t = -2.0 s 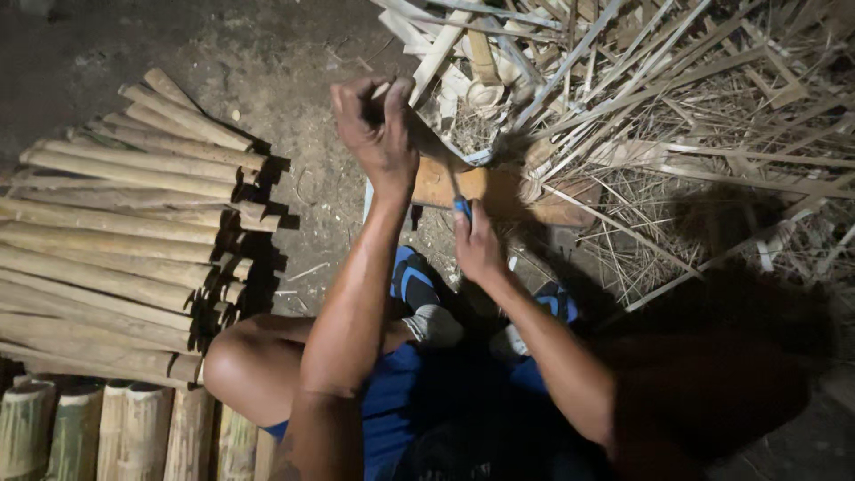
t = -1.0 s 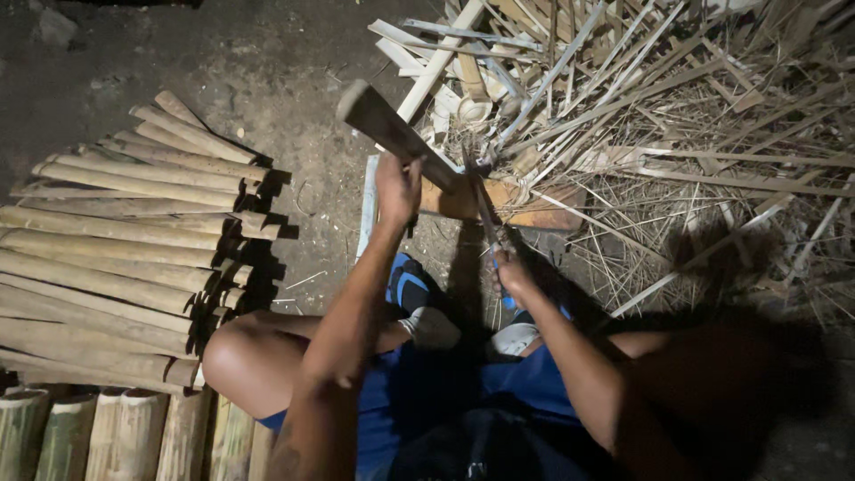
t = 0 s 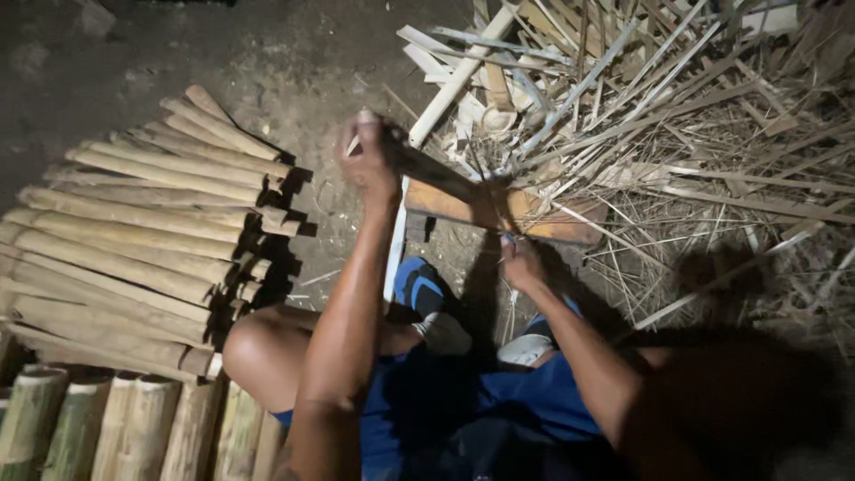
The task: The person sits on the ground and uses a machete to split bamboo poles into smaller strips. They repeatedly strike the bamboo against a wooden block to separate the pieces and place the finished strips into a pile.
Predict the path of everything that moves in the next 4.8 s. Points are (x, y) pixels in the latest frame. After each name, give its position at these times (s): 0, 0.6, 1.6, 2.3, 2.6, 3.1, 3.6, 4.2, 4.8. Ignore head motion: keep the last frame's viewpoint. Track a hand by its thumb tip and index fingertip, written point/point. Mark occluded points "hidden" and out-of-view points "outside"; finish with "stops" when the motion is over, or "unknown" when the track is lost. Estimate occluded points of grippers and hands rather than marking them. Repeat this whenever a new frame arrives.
machete with blue handle: (496, 203) (473, 202) (493, 202) (376, 234) (357, 236) (378, 233) (422, 196) (606, 141) (563, 138)
split bamboo slat: (417, 166) (430, 153) (406, 142) (216, 203) (161, 225) (201, 162) stops
split bamboo slat: (381, 212) (381, 212) (381, 212) (381, 212) (381, 212) (376, 222) (362, 192) (518, 160) (551, 189)
left hand: (367, 113)/(381, 122) (435, 122)/(400, 89) (423, 136)/(396, 122) (302, 236)/(282, 249) (237, 235)/(200, 259) (376, 265)/(371, 261) (376, 228)/(355, 223) (537, 173)/(516, 119) (558, 214)/(557, 154)
right hand: (500, 243)/(506, 254) (497, 240)/(500, 231) (504, 235)/(506, 244) (410, 263)/(417, 279) (390, 262)/(400, 277) (411, 263)/(420, 278) (450, 246)/(452, 257) (593, 232)/(607, 197) (579, 247)/(587, 213)

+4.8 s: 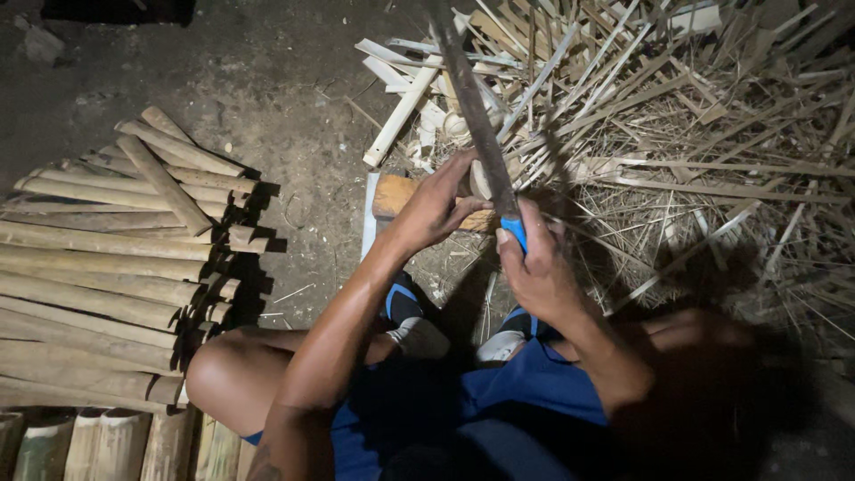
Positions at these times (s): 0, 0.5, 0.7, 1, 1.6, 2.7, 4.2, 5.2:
machete with blue handle: (481, 134) (488, 131) (496, 132) (478, 113) (471, 79) (455, 206) (457, 205) (458, 194)
split bamboo slat: (478, 183) (485, 179) (494, 172) (489, 172) (475, 150) (463, 152) (411, 110) (388, 141)
thin pale bamboo offcut: hidden hidden hidden hidden hidden hidden (507, 101) (478, 60)
left hand: (488, 206)/(481, 150) (493, 204)/(490, 148) (500, 194)/(488, 137) (496, 191)/(483, 139) outside (409, 137)/(392, 140) (427, 87)/(402, 49) (353, 101)/(352, 98)
right hand: (503, 235)/(509, 203) (511, 237)/(515, 204) (515, 228)/(528, 202) (515, 221)/(533, 191) (534, 191)/(546, 162) (494, 237)/(495, 225) (467, 224)/(473, 219) (478, 241)/(484, 239)

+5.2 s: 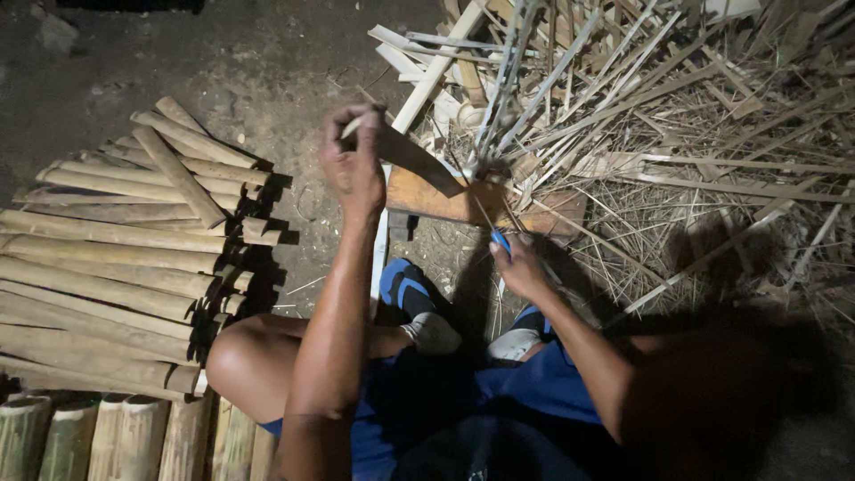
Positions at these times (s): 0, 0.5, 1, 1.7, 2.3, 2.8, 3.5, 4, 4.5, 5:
machete with blue handle: (474, 198) (441, 177) (428, 176) (435, 179) (459, 191) (459, 202) (485, 215) (465, 203) (471, 200) (480, 205)
split bamboo slat: (407, 154) (413, 161) (407, 152) (406, 143) (424, 160) (406, 159) (378, 103) (405, 148) (401, 166) (402, 168)
left hand: (373, 116)/(371, 112) (409, 147)/(402, 143) (383, 135)/(380, 128) (405, 125)/(398, 116) (409, 121)/(401, 118) (375, 113)/(363, 106) (392, 125)/(380, 105) (381, 106)/(374, 104) (339, 111)/(357, 119) (354, 132)/(360, 114)
right hand: (495, 245)/(501, 241) (479, 241)/(478, 243) (462, 241)/(461, 240) (468, 238)/(468, 244) (482, 229)/(480, 245) (473, 229)/(475, 242) (498, 254)/(496, 277) (478, 242)/(477, 258) (478, 225)/(480, 245) (488, 241)/(493, 246)

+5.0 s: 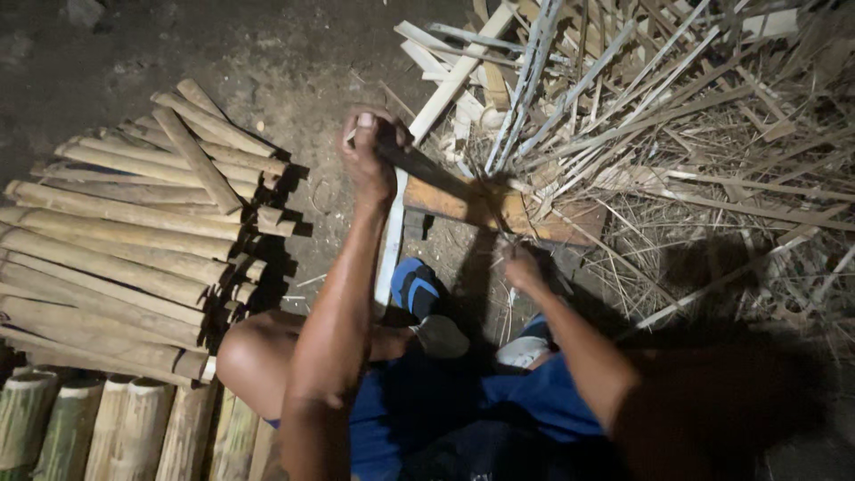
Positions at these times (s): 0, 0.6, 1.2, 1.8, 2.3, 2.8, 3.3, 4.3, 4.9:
machete with blue handle: (493, 203) (494, 207) (495, 210) (379, 239) (368, 228) (394, 209) (521, 131) (550, 152) (565, 141)
split bamboo slat: (417, 163) (429, 146) (398, 150) (243, 206) (155, 185) stops
split bamboo slat: (393, 238) (393, 238) (393, 238) (393, 238) (393, 238) (377, 232) (399, 106) (541, 207) (566, 197)
left hand: (372, 126)/(379, 107) (415, 113)/(391, 97) (434, 152)/(410, 141) (311, 237)/(292, 244) (322, 235)/(314, 234) (385, 254)/(374, 247) (443, 149)/(419, 113) (540, 219)/(541, 175) (548, 204)/(552, 158)
right hand: (498, 240)/(503, 245) (500, 244)/(501, 262) (508, 241)/(510, 254) (411, 263)/(419, 281) (401, 259)/(410, 277) (425, 253)/(434, 267) (516, 231)/(522, 215) (565, 259)/(571, 226) (582, 245)/(601, 216)

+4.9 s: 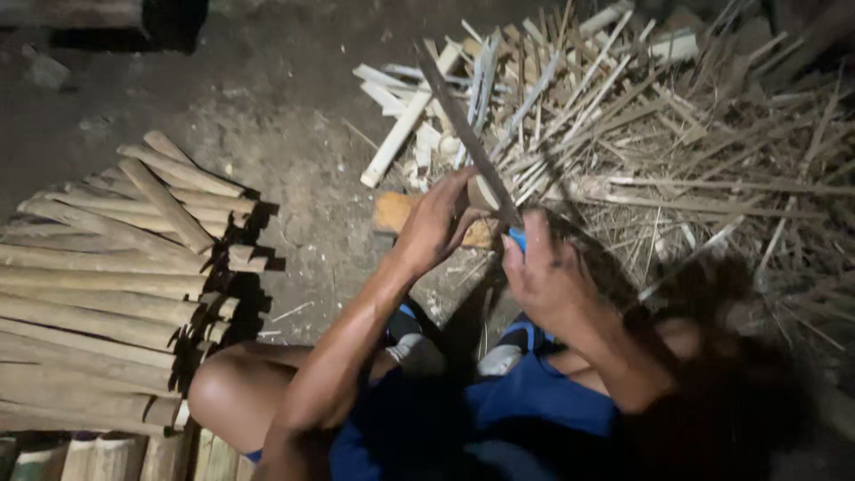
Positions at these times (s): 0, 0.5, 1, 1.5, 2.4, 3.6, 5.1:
machete with blue handle: (474, 150) (475, 115) (435, 169) (449, 169) (454, 211) (459, 239) (420, 228)
split bamboo slat: (481, 196) (468, 181) (461, 189) (504, 137) (403, 136) (376, 171) (384, 185)
wide pale bamboo offcut: hidden hidden hidden hidden (536, 134) (518, 125) (518, 125)
left hand: (476, 209)/(472, 168) (423, 144)/(403, 91) (419, 90)/(381, 109) (418, 111)/(391, 118) (388, 119)/(384, 93) (344, 132)/(344, 110) (345, 165)/(341, 161)
right hand: (503, 238)/(515, 211) (514, 199)/(524, 178) (497, 218)/(504, 199) (508, 224)/(513, 210) (466, 246)/(468, 243) (484, 281)/(493, 269) (436, 266)/(440, 257)

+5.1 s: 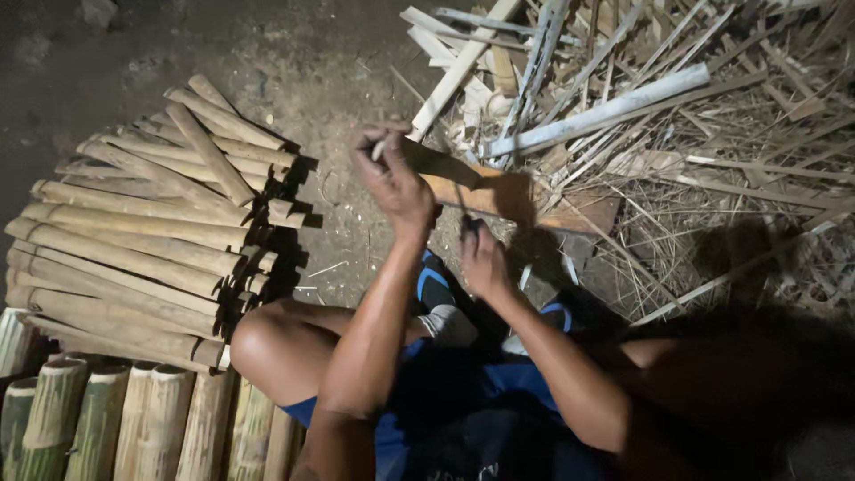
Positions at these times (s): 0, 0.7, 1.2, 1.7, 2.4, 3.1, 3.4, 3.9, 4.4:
machete with blue handle: (458, 200) (460, 183) (448, 170) (493, 198) (503, 214) (456, 182) (465, 168) (464, 175) (485, 199)
split bamboo slat: (427, 160) (417, 141) (428, 157) (392, 140) (438, 81) (437, 146) (408, 150) (415, 145) (417, 139)
left hand: (387, 136)/(382, 131) (406, 128)/(407, 122) (399, 128)/(393, 122) (348, 113)/(300, 107) (440, 119)/(437, 101) (395, 106)/(409, 99) (347, 114)/(376, 129) (384, 114)/(403, 130) (420, 127)/(394, 103)
right hand: (471, 243)/(476, 232) (481, 236)/(481, 240) (469, 219)/(471, 224) (507, 237)/(513, 249) (513, 247)/(510, 271) (487, 242)/(484, 243) (485, 229)/(495, 224) (511, 238)/(508, 251) (511, 234)/(510, 250)

